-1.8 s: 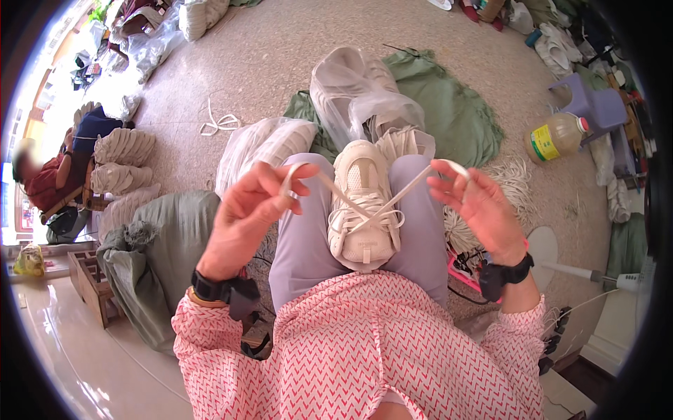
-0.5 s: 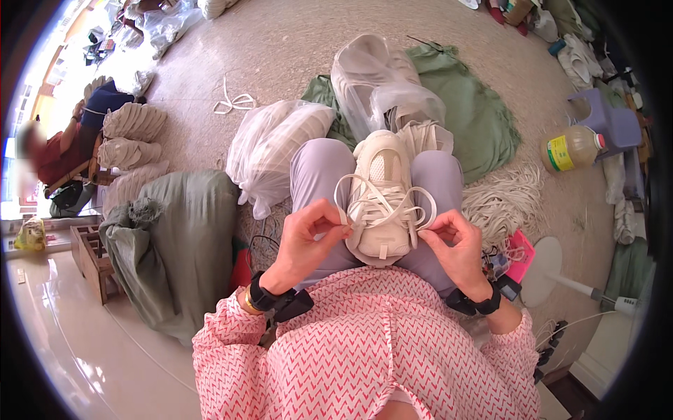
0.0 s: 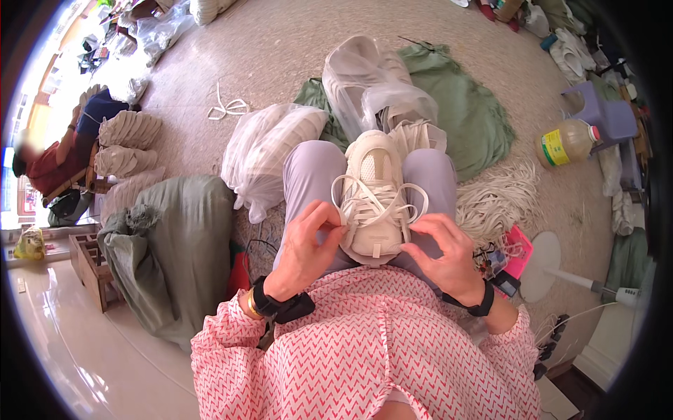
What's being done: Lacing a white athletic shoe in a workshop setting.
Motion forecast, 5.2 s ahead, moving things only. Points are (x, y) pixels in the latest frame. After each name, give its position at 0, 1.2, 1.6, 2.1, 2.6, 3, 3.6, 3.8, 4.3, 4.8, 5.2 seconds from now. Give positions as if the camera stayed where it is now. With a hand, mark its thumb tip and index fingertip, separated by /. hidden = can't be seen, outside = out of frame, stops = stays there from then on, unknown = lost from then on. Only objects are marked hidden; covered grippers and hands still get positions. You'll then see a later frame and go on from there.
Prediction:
stack of laced white shoe uppers: (373, 199) (373, 197) (373, 190) (373, 198) (374, 198) (373, 192) (342, 187) (351, 191) (374, 185) (316, 147) (345, 136)
white shoelace: (376, 207) (377, 209) (374, 201) (377, 216) (378, 207) (369, 194) (307, 181) (314, 193) (354, 184) hidden hidden
left hand: (336, 229)/(334, 225) (345, 238)/(341, 230) (343, 235)/(340, 228) (346, 236)/(341, 227) (344, 234)/(339, 225) (355, 253)/(341, 240) (327, 249)/(311, 238) (332, 253)/(318, 241) (357, 250)/(370, 225) (307, 184)/(285, 163) (329, 165)/(310, 142)
right hand: (408, 242)/(417, 228) (377, 263)/(380, 256) (359, 237)/(363, 233) (396, 274)/(401, 271) (406, 239)/(414, 231) (402, 223)/(411, 221) (398, 236)/(405, 223) (395, 242)/(397, 228) (415, 221)/(417, 215) (414, 216)/(415, 211) (391, 208)/(392, 180)

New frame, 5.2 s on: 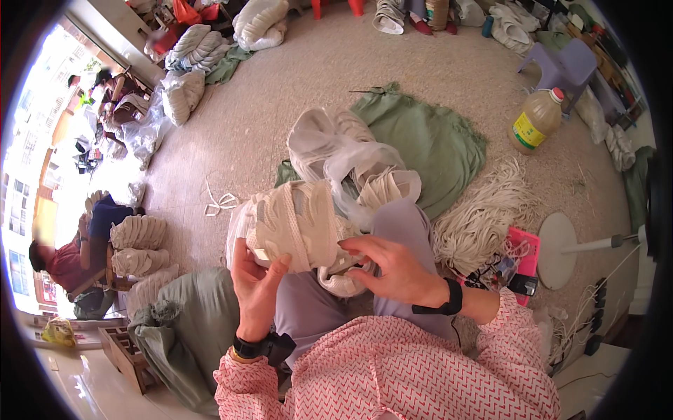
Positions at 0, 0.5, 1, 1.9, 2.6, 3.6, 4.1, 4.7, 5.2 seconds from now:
stack of laced white shoe uppers: (294, 226) (311, 224) (285, 227) (311, 195) (401, 155) (448, 181) stops
stack of unlaced white shoe uppers: (345, 268) (345, 268) (345, 268) (345, 268) (345, 268) (345, 268) (345, 268) (344, 249) (340, 255)
left hand: (286, 254)/(269, 238) (307, 245)/(287, 232) (275, 265)/(254, 238) (299, 230)/(279, 208) (334, 215)/(325, 206) (330, 247)/(320, 247) (333, 257)/(321, 249) (335, 258)/(317, 250) (337, 253)/(322, 253)
right hand: (353, 271)/(347, 248) (349, 272)/(342, 245) (322, 295)/(315, 259) (371, 238)/(368, 216) (399, 203)/(402, 166) (446, 194)/(443, 188) (451, 190)/(438, 175) (397, 200)/(388, 176) (360, 266)/(359, 227)

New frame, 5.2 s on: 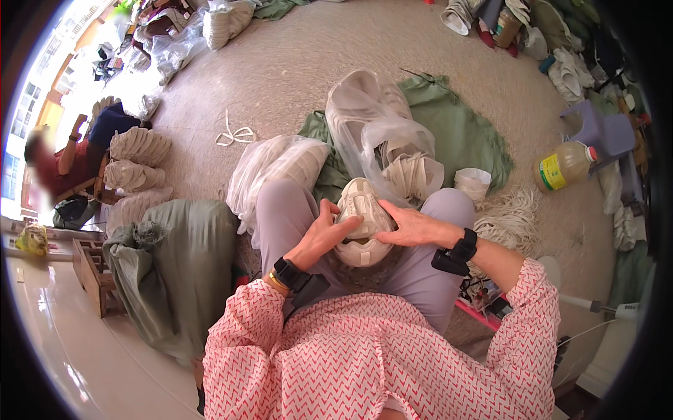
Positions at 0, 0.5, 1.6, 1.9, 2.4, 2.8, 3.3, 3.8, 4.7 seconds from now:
stack of unlaced white shoe uppers: (363, 220) (361, 220) (365, 226) (366, 226) (359, 235) (357, 235) (361, 234) (362, 235) (342, 252)
white shoelace: hidden hidden hidden hidden hidden hidden (465, 269) (499, 237) (392, 221)
left hand: (358, 217)/(338, 213) (356, 223)/(339, 214) (354, 255)/(346, 236) (353, 257)/(351, 235) (342, 260)/(341, 238) (343, 259)/(339, 243) (344, 258)/(342, 235) (345, 258)/(342, 240) (384, 220)/(397, 214)
right hand: (375, 238)/(382, 199) (373, 244)/(382, 197) (380, 271)/(375, 234) (382, 272)/(379, 237) (445, 255)/(445, 246) (463, 270)/(465, 266) (468, 266)/(469, 266) (501, 233)/(501, 237) (398, 225)/(408, 229)

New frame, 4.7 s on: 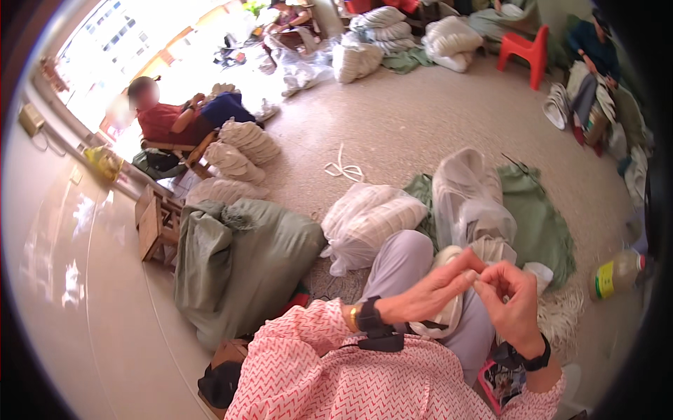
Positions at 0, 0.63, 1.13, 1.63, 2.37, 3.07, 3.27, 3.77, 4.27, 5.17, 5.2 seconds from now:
white shoelace: (476, 278) (509, 277) (508, 276) (496, 294) (476, 300) (472, 304) (500, 292) (470, 301) (479, 319) (513, 295) (511, 295)
left hand: (472, 275)/(480, 275) (470, 264)/(460, 290) (431, 251)/(429, 273) (428, 257)/(426, 279) (443, 278)/(432, 294) (458, 291)/(443, 298) (453, 286)/(438, 295) (461, 304)/(452, 307) (460, 308)/(450, 311) (451, 306)/(444, 297) (447, 302)/(439, 291)
right hand: (480, 282)/(486, 287) (563, 286)/(562, 290) (577, 290)/(577, 293) (574, 331)/(576, 329) (529, 283)/(528, 281) (484, 310)/(487, 309) (546, 286)/(550, 284) (483, 306)/(481, 296) (491, 322)/(490, 322) (500, 307)/(501, 305) (503, 303)/(504, 302)

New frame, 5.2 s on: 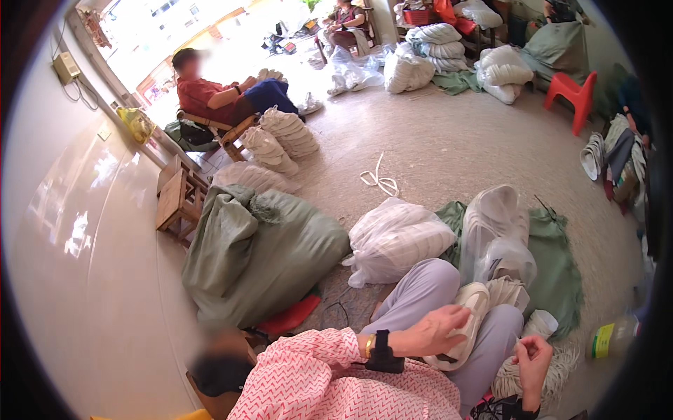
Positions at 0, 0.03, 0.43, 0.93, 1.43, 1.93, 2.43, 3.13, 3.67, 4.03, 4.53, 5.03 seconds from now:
white shoelace: (522, 342) (520, 342) (466, 354) (498, 363) (494, 355) (492, 357) (470, 333) (470, 325) (468, 323) stops
left hand: (466, 343)/(462, 332) (462, 338)/(458, 326) (452, 331)/(449, 318) (450, 335)/(451, 321) (444, 335)/(441, 327) (440, 339)/(434, 333) (444, 334)/(435, 327) (457, 320)/(443, 313) (457, 320)/(444, 314) (455, 320)/(446, 313) (456, 319)/(456, 311) (459, 315)/(459, 310)
right hand: (508, 351)/(509, 350) (511, 348)/(512, 348) (465, 353)/(468, 352) (458, 358)/(460, 356) (453, 360)/(456, 357) (449, 364)/(453, 361) (469, 332)/(473, 335) (473, 326)/(475, 328) (472, 325)/(472, 329) (471, 320)/(473, 323) stops

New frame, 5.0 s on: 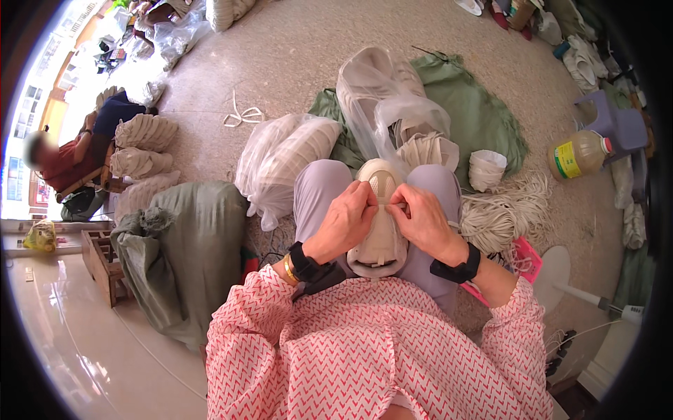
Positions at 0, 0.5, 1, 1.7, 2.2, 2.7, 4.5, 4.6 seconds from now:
white shoelace: (385, 207) (358, 210) (366, 208) (372, 205) (370, 207) (360, 207) (380, 207) (360, 210)
left hand: (373, 206)/(369, 202) (298, 218)/(293, 214) (319, 212)/(317, 209) (311, 206)/(309, 204) (244, 202)/(243, 203) (146, 206)/(145, 207) (83, 206)/(83, 207) (102, 221)/(102, 222)
right hand: (390, 207)/(397, 204) (413, 214)/(410, 206) (416, 207)/(409, 200) (445, 200)/(438, 193) (491, 207)/(487, 197) (538, 203)/(535, 192) (599, 273)/(596, 272) (601, 253)/(597, 256)

